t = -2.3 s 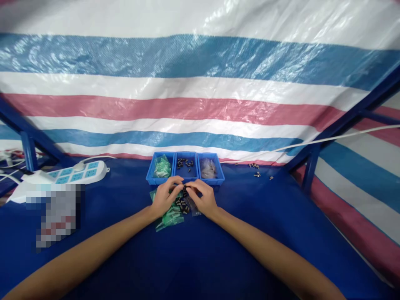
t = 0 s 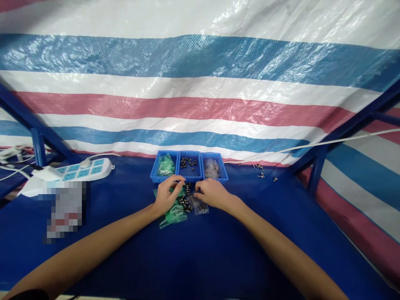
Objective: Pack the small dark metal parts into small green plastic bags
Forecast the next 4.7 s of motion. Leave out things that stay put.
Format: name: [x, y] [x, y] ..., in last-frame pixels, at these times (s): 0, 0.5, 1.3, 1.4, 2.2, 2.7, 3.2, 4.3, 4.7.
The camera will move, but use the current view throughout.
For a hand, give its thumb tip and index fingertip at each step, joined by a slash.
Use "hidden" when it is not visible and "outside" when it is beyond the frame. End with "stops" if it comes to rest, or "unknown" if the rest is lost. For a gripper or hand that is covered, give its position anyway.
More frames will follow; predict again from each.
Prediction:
left hand: [182, 182]/[185, 180] [182, 182]/[185, 180] [182, 182]/[186, 182] [182, 182]/[185, 182] [186, 184]/[189, 181] [188, 186]/[189, 181] stops
right hand: [196, 193]/[198, 192] [188, 195]/[188, 190] [189, 193]/[190, 191] [190, 192]/[190, 191] [195, 184]/[193, 189] [193, 185]/[191, 186] stops

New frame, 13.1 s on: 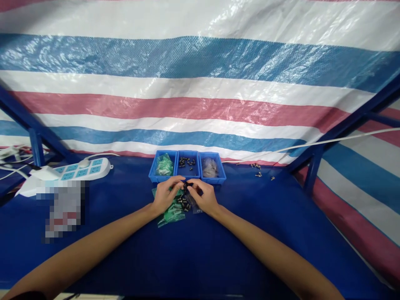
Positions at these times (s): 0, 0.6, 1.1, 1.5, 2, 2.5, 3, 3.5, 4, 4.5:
right hand: [189, 187]/[187, 183] [187, 190]/[185, 188] [214, 162]/[212, 158] [192, 189]/[192, 190] [188, 192]/[187, 193] [190, 188]/[189, 188] [191, 187]/[187, 181] stops

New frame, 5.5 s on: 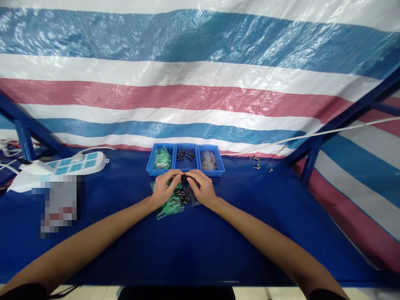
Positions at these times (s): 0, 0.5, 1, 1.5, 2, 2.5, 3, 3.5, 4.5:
left hand: [179, 176]/[183, 174] [180, 176]/[183, 175] [180, 176]/[183, 175] [183, 179]/[184, 175] [187, 184]/[188, 179] [185, 178]/[185, 176] [178, 174]/[183, 175] [176, 173]/[181, 175] [179, 176]/[180, 172]
right hand: [189, 179]/[184, 174] [189, 179]/[183, 177] [188, 179]/[183, 175] [193, 177]/[192, 187] [191, 177]/[193, 189] [190, 179]/[186, 177] [214, 170]/[206, 174] [192, 173]/[191, 173] [191, 175]/[188, 176]

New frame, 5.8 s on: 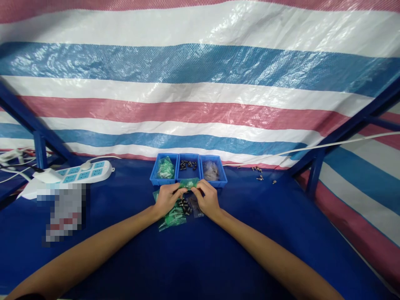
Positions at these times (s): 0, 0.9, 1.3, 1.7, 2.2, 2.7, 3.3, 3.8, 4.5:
small green plastic bag: [189, 183] [191, 182] [191, 183] [190, 182] [166, 163] [168, 167] stops
left hand: [187, 188]/[181, 198] [186, 182]/[181, 188] [187, 186]/[183, 192] [188, 187]/[183, 191] [170, 162]/[167, 159] [169, 166]/[168, 158] [172, 167]/[174, 163] [182, 185]/[185, 186] [182, 185]/[185, 186]
right hand: [194, 187]/[197, 194] [196, 188]/[195, 192] [196, 188]/[195, 192] [195, 188]/[195, 193] [195, 187]/[190, 188] [192, 188]/[189, 191] [191, 189]/[188, 193] [191, 200]/[194, 203] [194, 206]/[194, 203]

